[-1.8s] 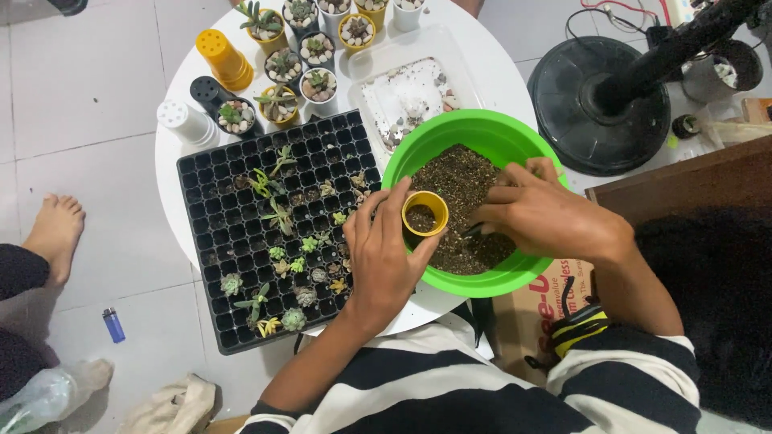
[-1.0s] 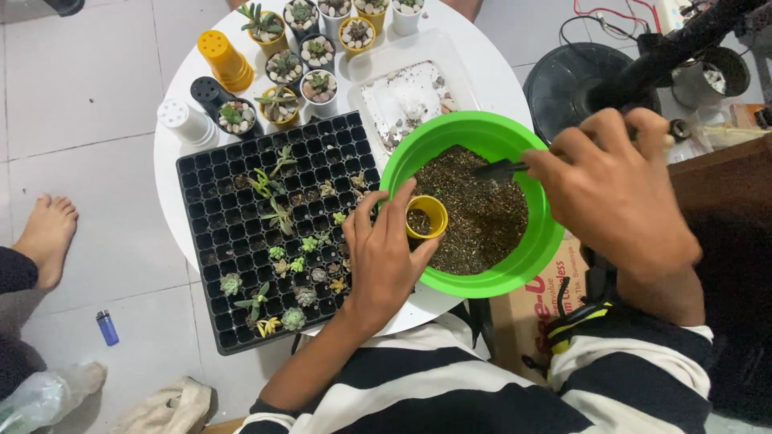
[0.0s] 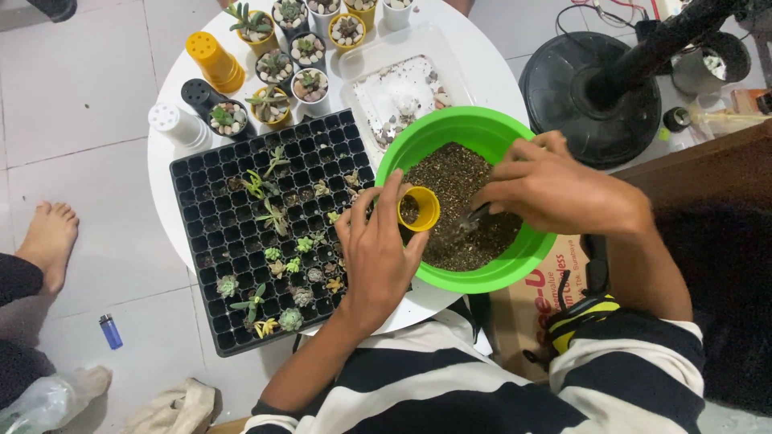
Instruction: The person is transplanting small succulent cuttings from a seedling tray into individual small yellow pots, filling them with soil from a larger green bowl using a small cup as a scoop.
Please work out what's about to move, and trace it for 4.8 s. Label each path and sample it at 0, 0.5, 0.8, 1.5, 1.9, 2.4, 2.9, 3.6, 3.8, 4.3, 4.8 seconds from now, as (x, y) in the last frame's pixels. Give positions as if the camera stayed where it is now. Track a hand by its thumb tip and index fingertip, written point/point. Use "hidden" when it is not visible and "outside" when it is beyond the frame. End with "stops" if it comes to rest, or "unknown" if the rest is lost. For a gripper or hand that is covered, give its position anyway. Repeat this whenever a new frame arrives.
mini black trowel with wooden handle: (485, 211) (507, 171) (485, 206) (490, 207) (511, 177) (473, 188) (481, 216) (495, 160) (472, 179) (481, 219) (516, 170)
right hand: (491, 214)/(489, 207) (516, 179)/(515, 161) (507, 219)/(479, 204) (524, 204)/(483, 200) (522, 184)/(512, 167) (460, 196)/(452, 196) (502, 219)/(472, 213) (502, 161)/(496, 162) (466, 193)/(456, 196) (503, 216)/(471, 216) (530, 178)/(518, 163)

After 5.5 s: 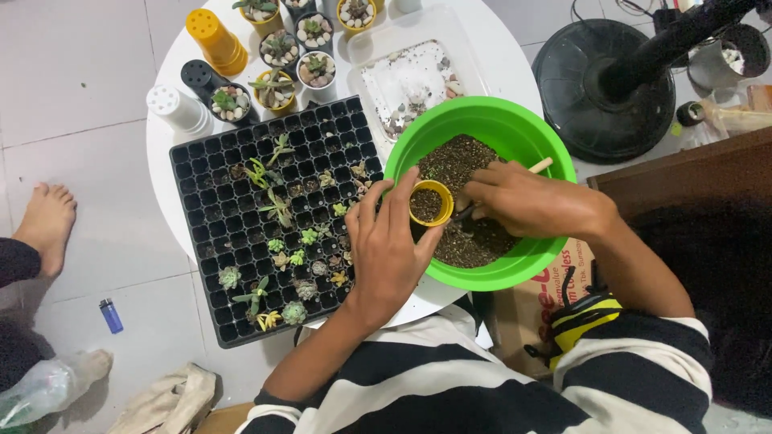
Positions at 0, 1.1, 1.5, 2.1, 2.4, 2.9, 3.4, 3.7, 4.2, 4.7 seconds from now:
small yellow pot: (431, 204) (432, 203) (431, 204) (432, 203) (434, 205) (439, 207) (443, 202) (437, 214) (346, 234) (280, 272)
mini black trowel with wooden handle: (474, 209) (479, 185) (495, 215) (540, 172) (490, 223) (507, 210) (534, 185) (474, 195) (499, 194) (499, 194)
left hand: (444, 224)/(416, 173) (432, 222)/(422, 169) (440, 225)/(408, 163) (437, 226)/(420, 172) (430, 227)/(421, 177) (442, 234)/(426, 174) (451, 228)/(440, 209) (449, 236)/(439, 207) (374, 262)/(323, 196) (303, 294)/(252, 237)
right hand: (482, 211)/(472, 207) (473, 195)/(459, 200) (512, 216)/(491, 219) (565, 184)/(533, 157) (506, 229)/(480, 219) (516, 214)/(492, 203) (561, 190)/(545, 177) (511, 196)/(481, 177) (457, 275)/(404, 251) (481, 268)/(434, 255)

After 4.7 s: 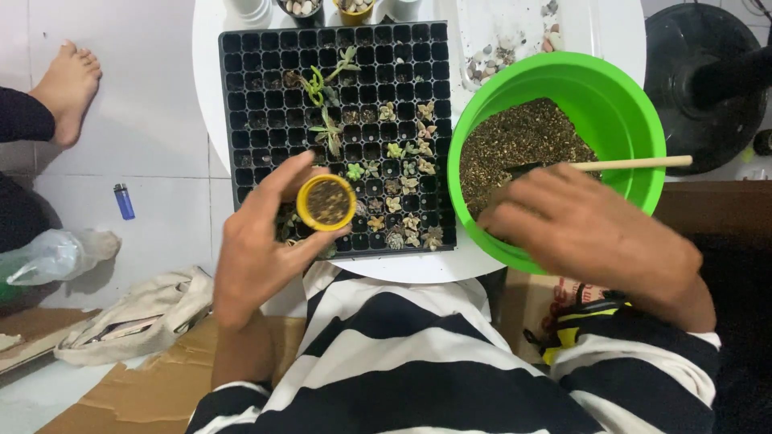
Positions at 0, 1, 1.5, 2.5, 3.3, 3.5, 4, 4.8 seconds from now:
small yellow pot: (326, 203) (297, 191) (219, 206) (199, 209) (479, 182) (525, 186) (529, 185) (545, 187)
succulent cutting with long grey-green leaves: (287, 223) (287, 223) (287, 223) (265, 209) (537, 167) (546, 175) (553, 165) (567, 182)
left hand: (343, 232)/(306, 156) (323, 216)/(273, 147) (253, 231)/(166, 159) (236, 230)/(142, 164) (492, 223)/(472, 131) (536, 221)/(512, 149) (533, 217)/(517, 149) (547, 226)/(546, 195)
right hand: (534, 250)/(491, 225) (548, 189)/(485, 183) (514, 193)/(466, 173) (320, 220)/(282, 226) (571, 179)/(564, 148) (566, 198)/(556, 168) (586, 185)/(565, 171) (591, 211)/(591, 187)

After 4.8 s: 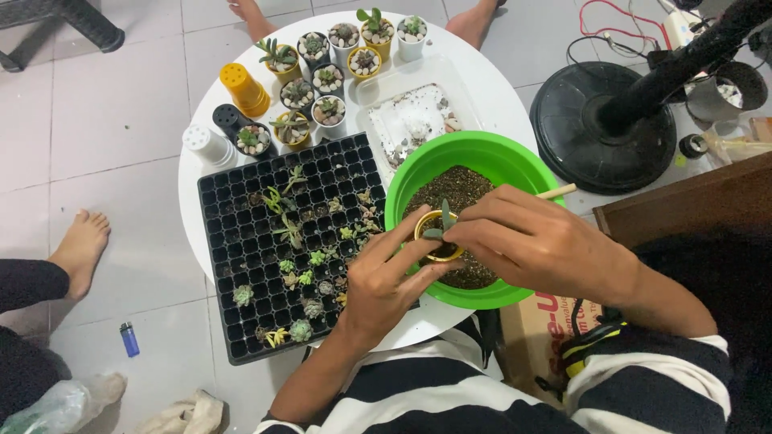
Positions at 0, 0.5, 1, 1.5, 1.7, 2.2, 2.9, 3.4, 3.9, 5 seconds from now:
small yellow pot: (439, 236) (436, 237) (434, 236) (427, 227) (425, 226) (426, 225) (429, 228) (421, 224) (422, 221) (430, 225)
mini black trowel with wooden handle: (543, 195) (497, 208) (491, 214) (487, 191) (479, 210) (492, 228) (494, 195) (487, 225) (475, 238) (539, 191)
succulent cutting with long grey-green leaves: (443, 229) (448, 238) (437, 232) (428, 220) (427, 219) (427, 218) (438, 226) (428, 216) (420, 212) (428, 218)
left hand: (452, 265)/(441, 242) (455, 267)/(433, 243) (455, 264)/(431, 236) (448, 247)/(423, 232) (446, 248)/(421, 234) (442, 251)/(419, 230) (446, 252)/(420, 233) (440, 244)/(408, 205) (442, 242)/(418, 210) (441, 248)/(423, 221)
right hand: (459, 246)/(450, 229) (506, 212)/(494, 192) (496, 227)/(483, 200) (508, 194)/(495, 190) (482, 218)/(463, 222) (527, 214)/(491, 220) (526, 191)/(517, 179) (516, 224)/(501, 225) (507, 234)/(483, 232) (577, 207)/(563, 182)

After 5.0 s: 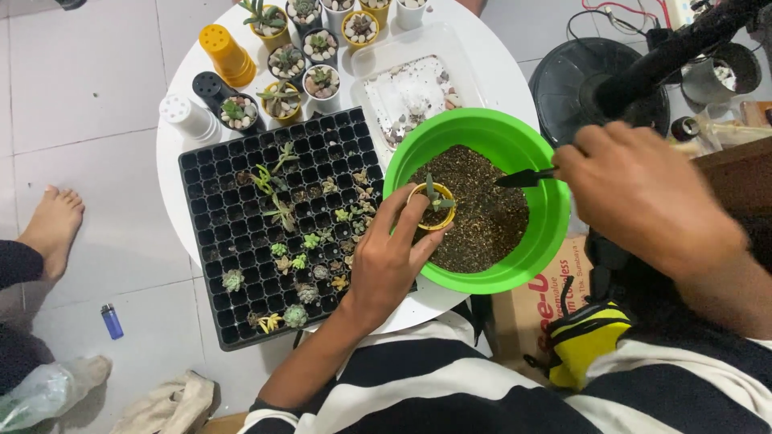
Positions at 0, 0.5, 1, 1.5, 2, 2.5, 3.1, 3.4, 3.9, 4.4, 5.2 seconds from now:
mini black trowel with wooden handle: (548, 174) (479, 202) (513, 193) (503, 167) (502, 218) (492, 211) (499, 206) (549, 193) (481, 198) (494, 213) (492, 166)
right hand: (585, 191)/(571, 164) (488, 203)/(467, 207) (526, 184)/(512, 180) (517, 160)/(514, 156) (524, 219)/(504, 228) (507, 209)/(498, 199) (539, 214)/(516, 194) (591, 219)/(564, 188) (487, 201)/(471, 202) (540, 198)/(500, 203) (515, 166)/(498, 146)

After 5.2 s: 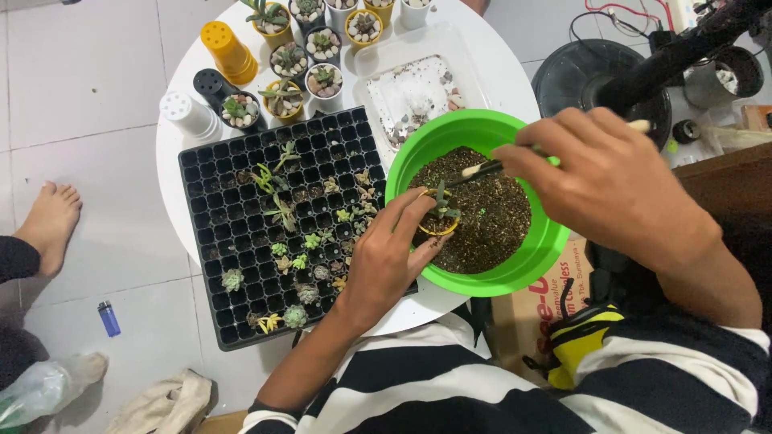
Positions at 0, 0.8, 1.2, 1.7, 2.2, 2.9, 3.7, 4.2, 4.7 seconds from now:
small yellow pot: (439, 215) (440, 214) (442, 215) (438, 212) (465, 202) (463, 199) (460, 203) stops
mini black trowel with wooden handle: (497, 166) (540, 203) (543, 189) (544, 185) (555, 201) (555, 201) (491, 206) (541, 192) (541, 192)
succulent cutting with long grey-green leaves: (443, 206) (442, 210) (447, 211) (439, 207) (462, 194) (463, 194) (462, 197) stops
left hand: (438, 241)/(432, 203) (448, 244)/(427, 196) (451, 246)/(427, 198) (449, 240)/(421, 191) (474, 234)/(446, 176) (473, 231)/(460, 177) (467, 228)/(460, 172) (461, 231)/(439, 164) (464, 233)/(437, 188)
right hand: (520, 166)/(503, 146) (562, 212)/(546, 191) (574, 192)/(561, 183) (571, 186)/(549, 172) (569, 215)/(557, 200) (565, 214)/(552, 191) (501, 216)/(479, 191) (483, 224)/(471, 220) (486, 219)/(477, 220)

